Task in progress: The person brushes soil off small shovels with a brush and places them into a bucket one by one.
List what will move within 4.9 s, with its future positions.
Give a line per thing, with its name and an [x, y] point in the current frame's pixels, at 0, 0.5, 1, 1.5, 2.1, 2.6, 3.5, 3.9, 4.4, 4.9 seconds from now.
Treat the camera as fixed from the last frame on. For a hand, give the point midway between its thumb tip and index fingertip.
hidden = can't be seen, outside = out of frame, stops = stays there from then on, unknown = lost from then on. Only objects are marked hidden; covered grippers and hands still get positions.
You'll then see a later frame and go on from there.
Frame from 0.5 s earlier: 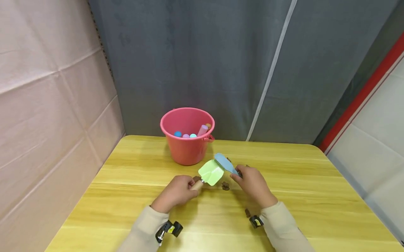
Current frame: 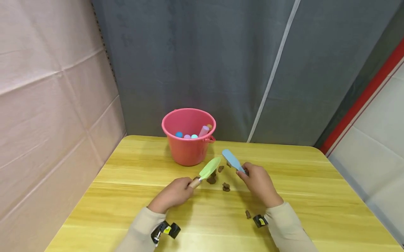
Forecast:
small green shovel with wooden handle: [208, 171] [207, 167] [207, 167] [210, 173] [208, 177] stops
light blue brush: [234, 162] [235, 163] [235, 163] [216, 170] [218, 171] [223, 171] [235, 162] [213, 179] [226, 168] [216, 174]
brown soil clump: hidden hidden [211, 167] [209, 171] [210, 174] [215, 174] [237, 171] [247, 169] stops
left hand: [194, 191] [193, 185] [195, 185] [197, 194] [196, 197] stops
right hand: [239, 174] [240, 175] [239, 175] [224, 184] [226, 184] [230, 180] [240, 174] [222, 187] [232, 181] [225, 186]

